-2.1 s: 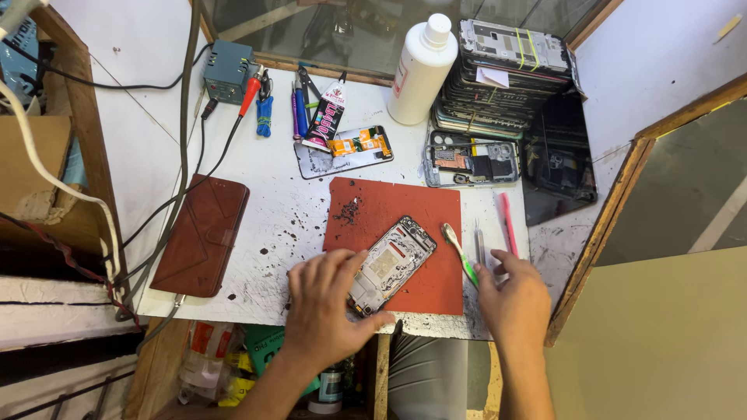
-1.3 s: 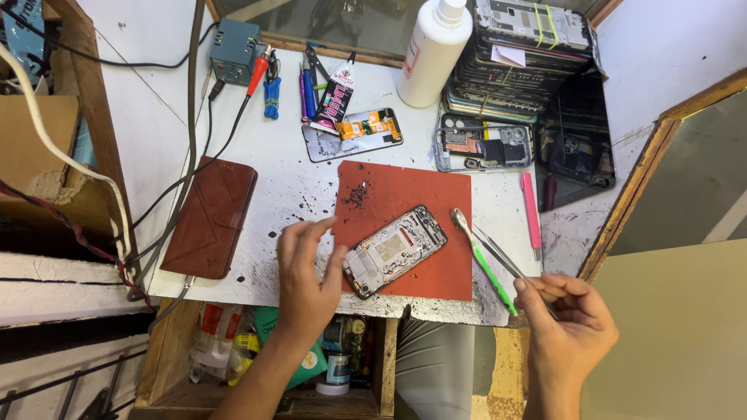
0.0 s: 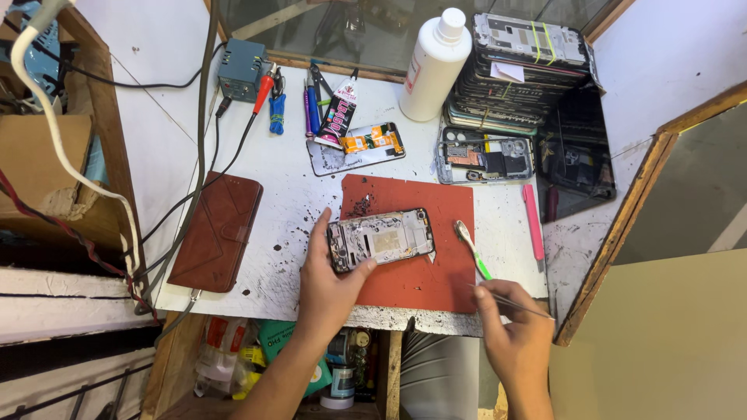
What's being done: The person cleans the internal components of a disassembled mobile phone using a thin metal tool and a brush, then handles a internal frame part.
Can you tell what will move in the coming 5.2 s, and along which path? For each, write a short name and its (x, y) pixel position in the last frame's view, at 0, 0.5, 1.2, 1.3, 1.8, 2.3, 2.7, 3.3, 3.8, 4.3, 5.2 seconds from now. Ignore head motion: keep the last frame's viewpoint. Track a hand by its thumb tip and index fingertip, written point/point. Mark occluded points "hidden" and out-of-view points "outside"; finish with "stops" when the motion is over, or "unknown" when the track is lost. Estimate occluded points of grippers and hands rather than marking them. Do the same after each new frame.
disassembled phone frame: (381, 239) (391, 247) (387, 249) (389, 252) (386, 251) stops
metal tweezers: (511, 303) (485, 294) (441, 304) (436, 304) (429, 306) (425, 303) (430, 301) (427, 301) (435, 300) (433, 281) (413, 290)
left hand: (372, 261)/(327, 211) (387, 292)/(342, 232) (381, 293)/(361, 251) (378, 294)/(341, 237) (375, 288)/(344, 237) (373, 286)/(343, 236) (373, 286)/(346, 235) (373, 282)/(356, 250) (367, 267)/(367, 266) (359, 250)/(356, 253) (356, 250)/(357, 248)
right hand: (481, 290)/(483, 289) (467, 291)/(472, 279) (412, 294)/(419, 290) (404, 294)/(410, 291) (399, 293)/(406, 294) (394, 291)/(401, 290) (397, 290)/(403, 285) (399, 289)/(404, 285) (403, 287)/(408, 286) (401, 283)/(404, 277) (384, 286)/(389, 277)

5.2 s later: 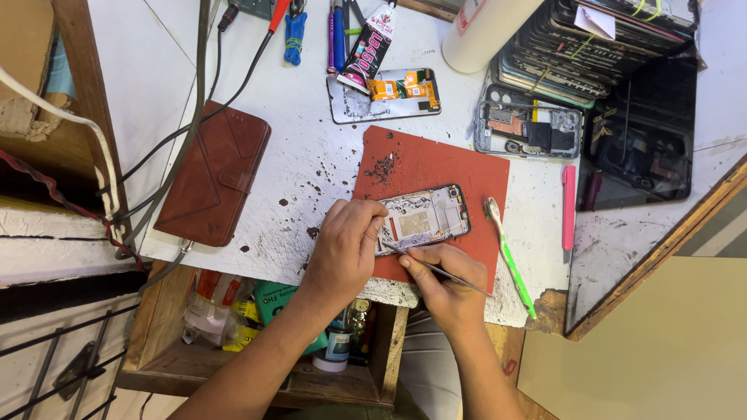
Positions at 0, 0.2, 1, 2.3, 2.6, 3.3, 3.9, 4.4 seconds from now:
metal tweezers: (438, 270) (449, 269) (448, 274) (437, 269) (446, 276) (433, 262) (453, 264) (452, 265)
left hand: (380, 218)/(381, 216) (379, 217)/(381, 213) (378, 215)/(382, 213) (385, 242)/(385, 236) (382, 243)/(385, 235) unknown
right hand: (405, 261)/(412, 252) (416, 260)/(421, 254) (412, 258)/(419, 255) (404, 259)/(414, 251) (407, 263)/(418, 255) (418, 257)/(422, 252) (419, 244)/(426, 240) (425, 248)/(430, 240)

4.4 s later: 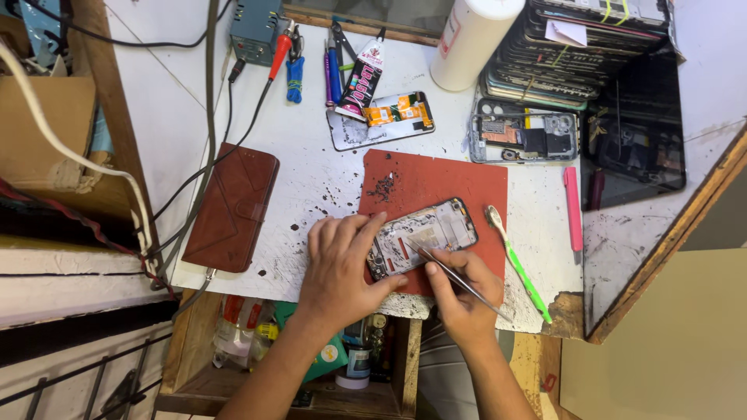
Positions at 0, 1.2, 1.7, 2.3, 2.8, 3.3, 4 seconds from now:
metal tweezers: (460, 281) (423, 289) (435, 286) (434, 284) stops
right hand: (431, 266)/(437, 257) (399, 261)/(411, 261) (407, 262)/(417, 260) stops

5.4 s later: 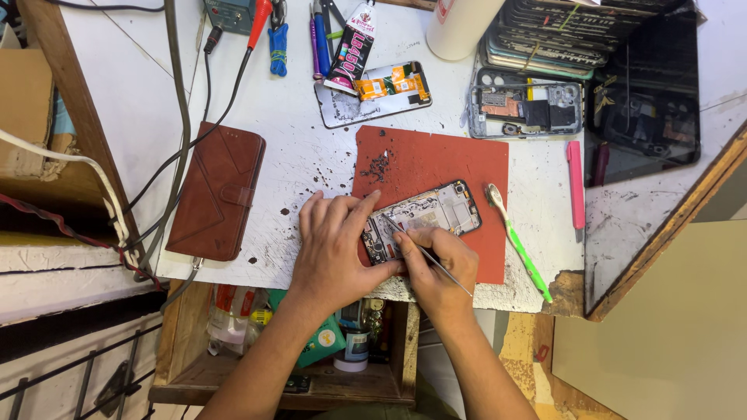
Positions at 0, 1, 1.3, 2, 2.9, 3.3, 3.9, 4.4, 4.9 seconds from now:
metal tweezers: (428, 257) (427, 256) (445, 259) (449, 262) (444, 258) (437, 259) (476, 253) stops
left hand: (403, 270)/(374, 192) (401, 268)/(375, 192) (404, 269)/(375, 193) (359, 224)/(359, 226) (394, 242)/(381, 209) (393, 242)/(381, 209) (380, 241)/(378, 211) stops
right hand: (400, 238)/(412, 237) (399, 237)/(410, 235) (414, 237)/(420, 236) (418, 249)/(425, 249) (411, 234)/(418, 234) (409, 232)/(416, 235) (453, 239)/(463, 238) (451, 231)/(456, 238) (450, 230)/(454, 237)

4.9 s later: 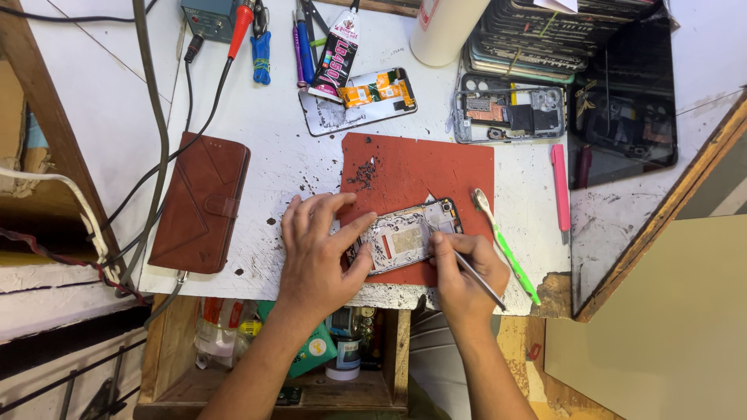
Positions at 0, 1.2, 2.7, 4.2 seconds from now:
disassembled phone frame: (404, 237) (407, 231) (418, 232) (409, 234)
metal tweezers: (465, 264) (476, 265) (488, 258) (470, 258)
left hand: (368, 248)/(370, 219) (417, 221)/(425, 215) (425, 213)/(434, 203) (410, 206)/(399, 205)
right hand: (438, 237)/(442, 243) (454, 234)/(458, 245) (465, 234)/(474, 239) (442, 240)/(455, 242)

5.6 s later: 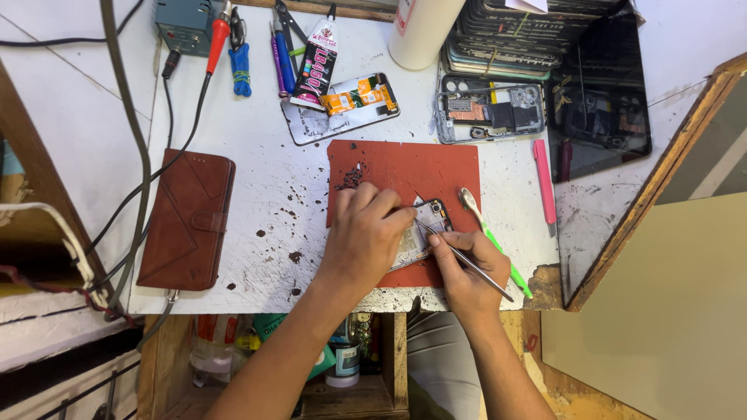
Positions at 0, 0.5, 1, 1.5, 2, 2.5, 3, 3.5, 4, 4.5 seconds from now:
metal tweezers: (469, 264) (477, 261) (480, 259) (481, 258) (479, 258) (479, 257) (478, 256) (477, 259) (480, 265) (442, 274)
phone in brown leather flip case: (187, 219) (187, 219) (188, 208) (189, 212) (179, 226) (180, 215) (169, 212) (197, 188) (177, 231) (177, 231)
left hand: (404, 222)/(412, 211) (396, 208)/(388, 192) (225, 235)/(198, 214) (220, 206)/(156, 171) (190, 204)/(176, 191) (187, 194)/(181, 187) (238, 224)/(181, 192) (201, 196)/(184, 191) (330, 207)/(324, 205) (382, 287)/(354, 220)
right hand: (434, 241)/(441, 241) (449, 241)/(456, 248) (449, 237)/(455, 242) (449, 236)/(456, 241) (447, 236)/(455, 242) (449, 236)/(457, 242) (449, 236)/(456, 239) (450, 246)/(462, 244) (448, 250)/(455, 246) (412, 270)/(419, 261)

